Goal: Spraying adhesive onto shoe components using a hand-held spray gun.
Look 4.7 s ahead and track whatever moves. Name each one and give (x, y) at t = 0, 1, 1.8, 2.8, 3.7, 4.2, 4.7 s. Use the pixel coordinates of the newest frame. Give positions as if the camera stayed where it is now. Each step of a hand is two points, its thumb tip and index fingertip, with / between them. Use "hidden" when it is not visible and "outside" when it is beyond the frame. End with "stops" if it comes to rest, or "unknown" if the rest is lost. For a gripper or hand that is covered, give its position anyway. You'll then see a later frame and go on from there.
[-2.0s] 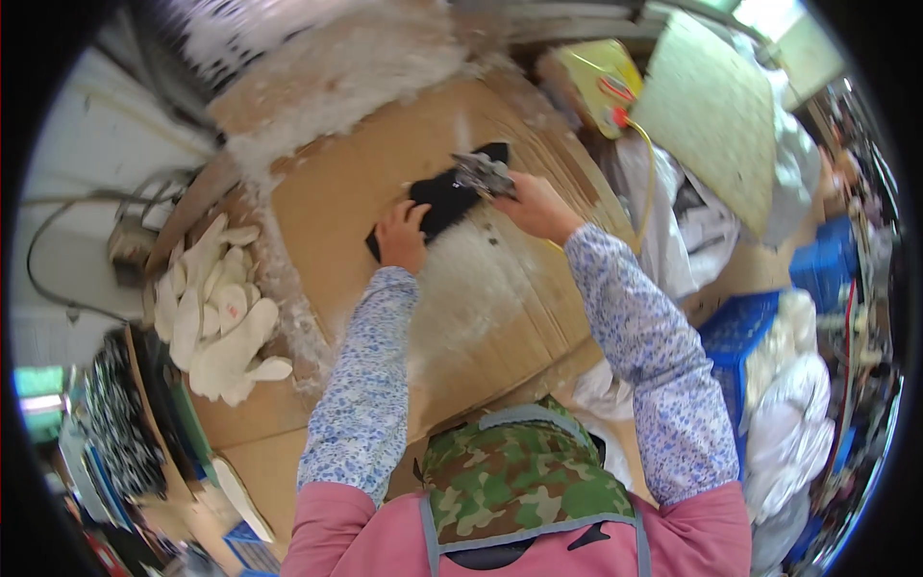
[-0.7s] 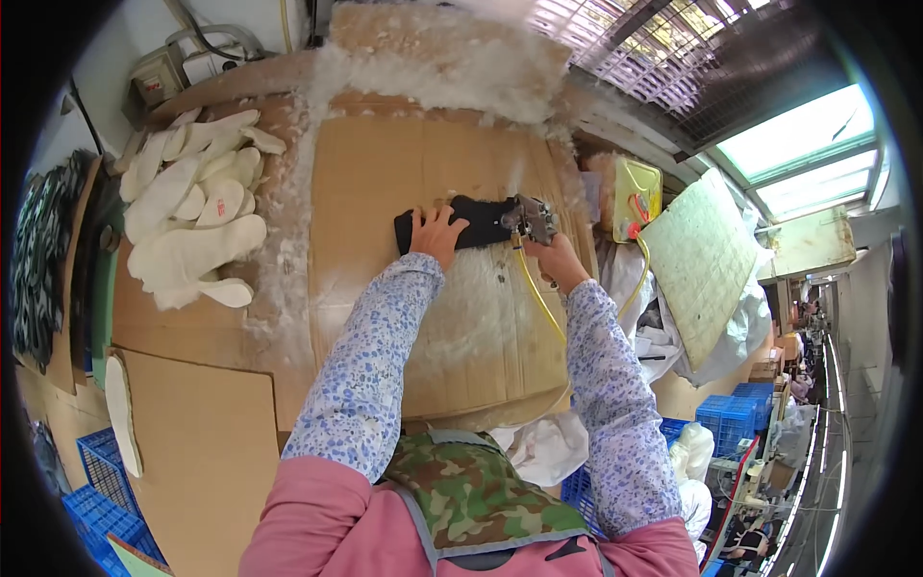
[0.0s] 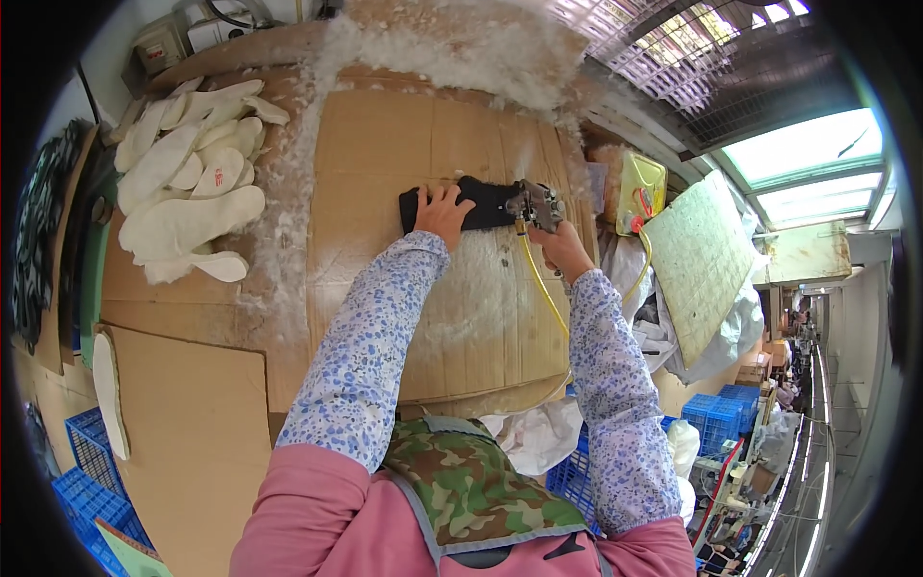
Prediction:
metal spray gun: (541, 205) (541, 205) (544, 204) (570, 209) (611, 276) (620, 366) (597, 357)
black fabric shoe piece: (469, 205) (469, 204) (467, 203) (477, 205) (481, 204) (496, 140) (480, 129)
left hand: (451, 216)/(469, 204) (449, 217)/(469, 202) (455, 215)/(469, 204) (456, 213)/(467, 204) (446, 208)/(441, 186) (477, 142)/(474, 124) (351, 196)/(351, 193)
right hand: (528, 226)/(535, 239) (528, 227)/(535, 238) (531, 225)/(538, 238) (554, 235)/(559, 240) (592, 295)/(579, 293) (604, 386)/(602, 369) (578, 379)/(574, 374)

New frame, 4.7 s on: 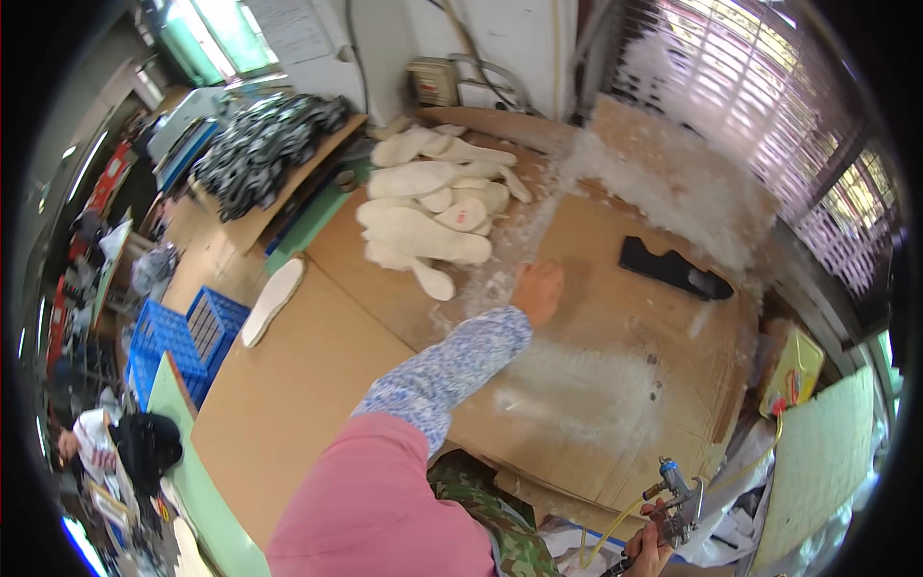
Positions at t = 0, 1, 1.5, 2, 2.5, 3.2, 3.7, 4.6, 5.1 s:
metal spray gun: (681, 508) (665, 516) (652, 561) (656, 542) (658, 506) (607, 493) (612, 490) (652, 477) (647, 486)
white fleece insole: (424, 235) (415, 201) (568, 412) (598, 415) (597, 417) (594, 416) (583, 405) stops
left hand: (559, 286)/(561, 284) (388, 191)/(398, 168) (605, 389)/(632, 403) (549, 378)/(561, 357) (564, 435)/(586, 427) (526, 411)/(529, 399) (533, 386)/(547, 363) (525, 394)/(547, 384) (520, 395)/(542, 382)
right hand: (654, 520)/(654, 515) (624, 530)/(645, 512) (614, 570)/(638, 557) (621, 560)/(639, 542) (629, 523)/(634, 512) (586, 516)/(595, 501) (587, 514)/(596, 496) (629, 492)/(634, 485) (624, 500)/(630, 496)

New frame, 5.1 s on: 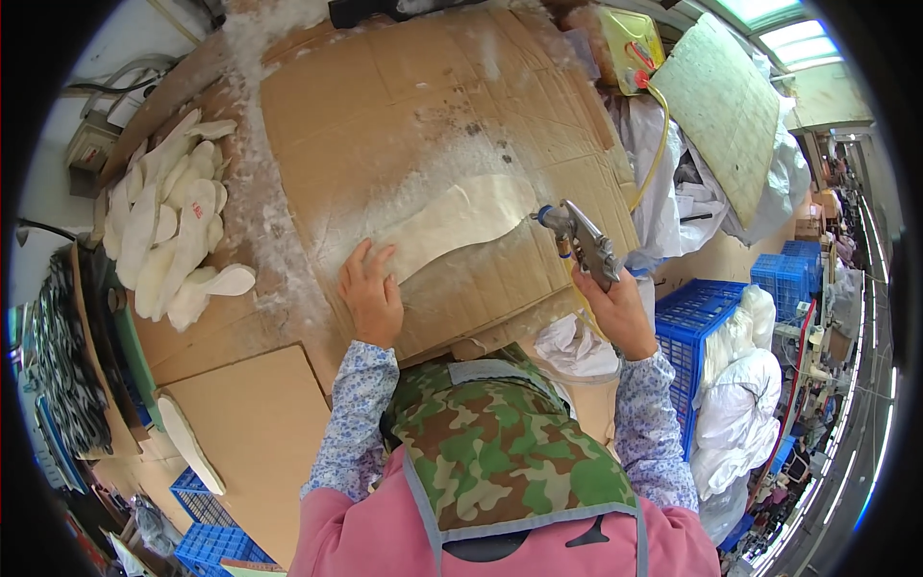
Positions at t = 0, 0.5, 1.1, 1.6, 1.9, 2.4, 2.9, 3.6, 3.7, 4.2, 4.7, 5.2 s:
metal spray gun: (587, 242) (564, 252) (502, 270) (440, 299) (452, 289) (485, 269) (525, 244) (576, 227) (579, 228) (583, 230) (596, 215) (591, 213)
left hand: (389, 280)/(391, 250) (380, 286)/(379, 255) (366, 280)/(363, 255) (365, 270)/(353, 251) (366, 270)/(353, 252) (367, 273)/(364, 252) stops
right hand: (579, 274)/(581, 264) (560, 286)/(563, 276) (512, 305)/(511, 289) (464, 329)/(457, 303) (471, 323)/(467, 296) (495, 301)/(495, 279) (529, 278)/(532, 263) (569, 259)/(573, 249) (572, 258)/(577, 249) (573, 262)/(577, 252) (580, 250)/(579, 244) (575, 249)/(574, 242)

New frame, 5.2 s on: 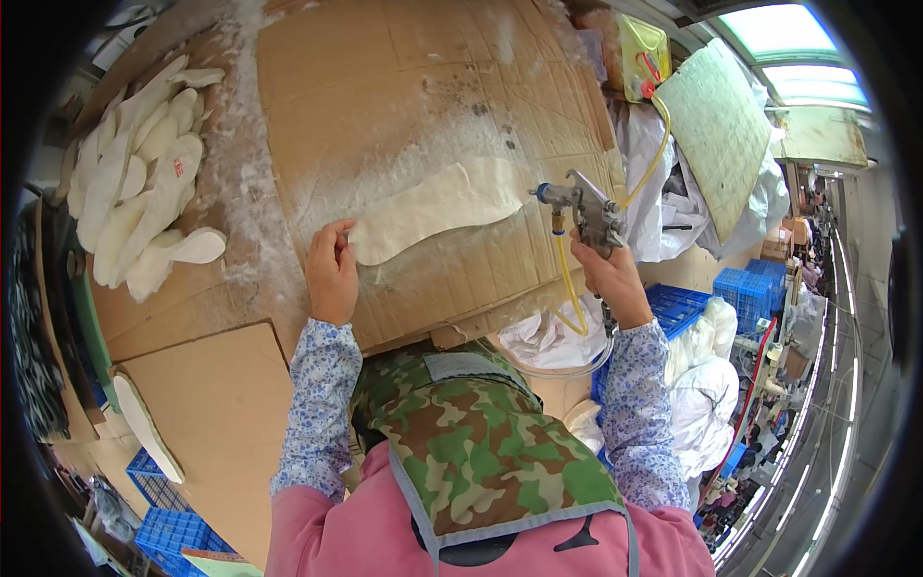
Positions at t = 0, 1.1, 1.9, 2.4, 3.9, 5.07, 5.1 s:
metal spray gun: (593, 211) (488, 233) (454, 245) (479, 231) (635, 234) (670, 217) (669, 215)
left hand: (346, 250)/(348, 226) (350, 249)/(350, 228) (350, 248)/(351, 227) (349, 249)/(352, 227) (330, 254)/(324, 219) (642, 292)/(644, 298) (641, 292)/(643, 297)
right hand: (573, 244)/(571, 237) (489, 273)/(490, 256) (463, 282)/(464, 262) (484, 270)/(484, 252) (615, 261)/(603, 251) (660, 242)/(640, 234) (659, 242)/(639, 234)

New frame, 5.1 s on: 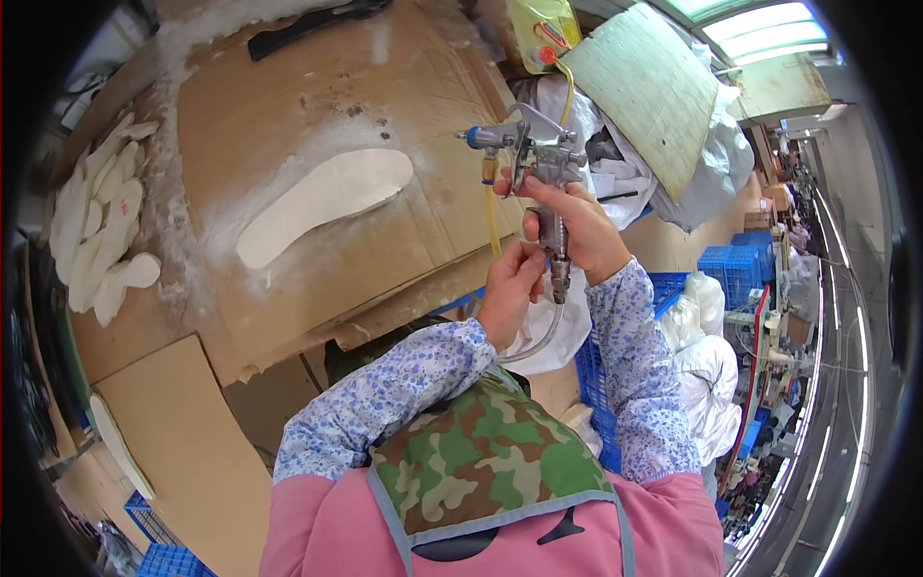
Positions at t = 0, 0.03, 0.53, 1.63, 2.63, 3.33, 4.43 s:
metal spray gun: (541, 151) (538, 150) (535, 154) (493, 224) (312, 246) (302, 262) (408, 192)
left hand: (539, 251)/(547, 258) (539, 250)/(546, 257) (544, 260)/(539, 258) (504, 206)/(508, 192) (256, 266)/(243, 245) (260, 270)/(252, 241) (256, 275)/(249, 241)
right hand: (532, 181)/(512, 181) (530, 181)/(511, 182) (525, 193)/(504, 192) (469, 250)/(463, 247) (324, 279)/(323, 258) (317, 293)/(316, 269) (403, 229)/(409, 217)

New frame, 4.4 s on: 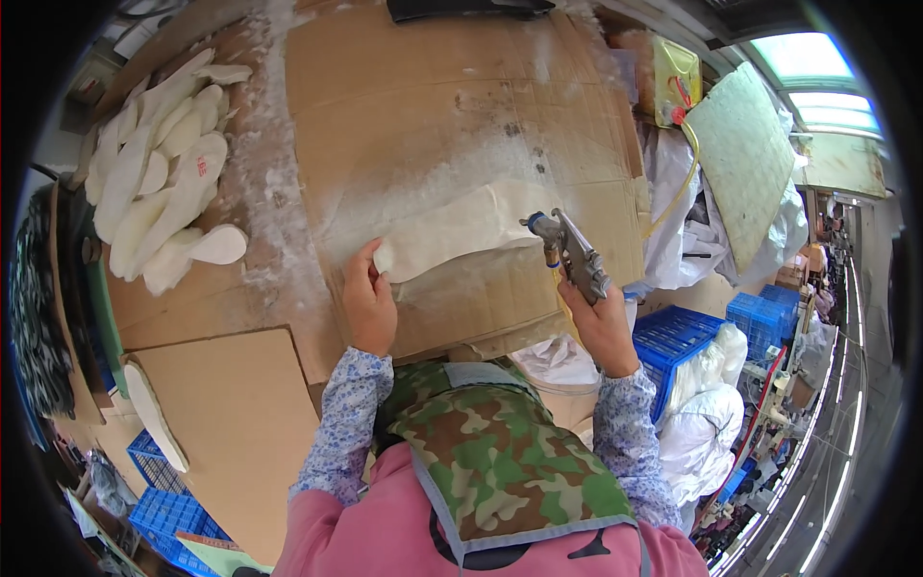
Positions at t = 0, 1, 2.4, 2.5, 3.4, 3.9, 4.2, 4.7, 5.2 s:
metal spray gun: (574, 251) (604, 254) (614, 239) (615, 239) (601, 234) (607, 232) (606, 232) (602, 234) (559, 248)
left hand: (378, 281)/(378, 245) (377, 281)/(369, 246) (376, 280)/(370, 245) (376, 280)/(370, 244) (360, 279)/(356, 243) (360, 280)/(356, 248) (361, 280)/(357, 247) (359, 280)/(358, 249) (366, 275)/(365, 240)
right hand: (564, 286)/(567, 273) (591, 285)/(592, 273) (598, 273)/(595, 265) (598, 274)/(594, 265) (590, 270)/(588, 259) (592, 267)/(591, 259) (593, 267)/(592, 259) (589, 268)/(588, 257) (560, 280)/(564, 269)

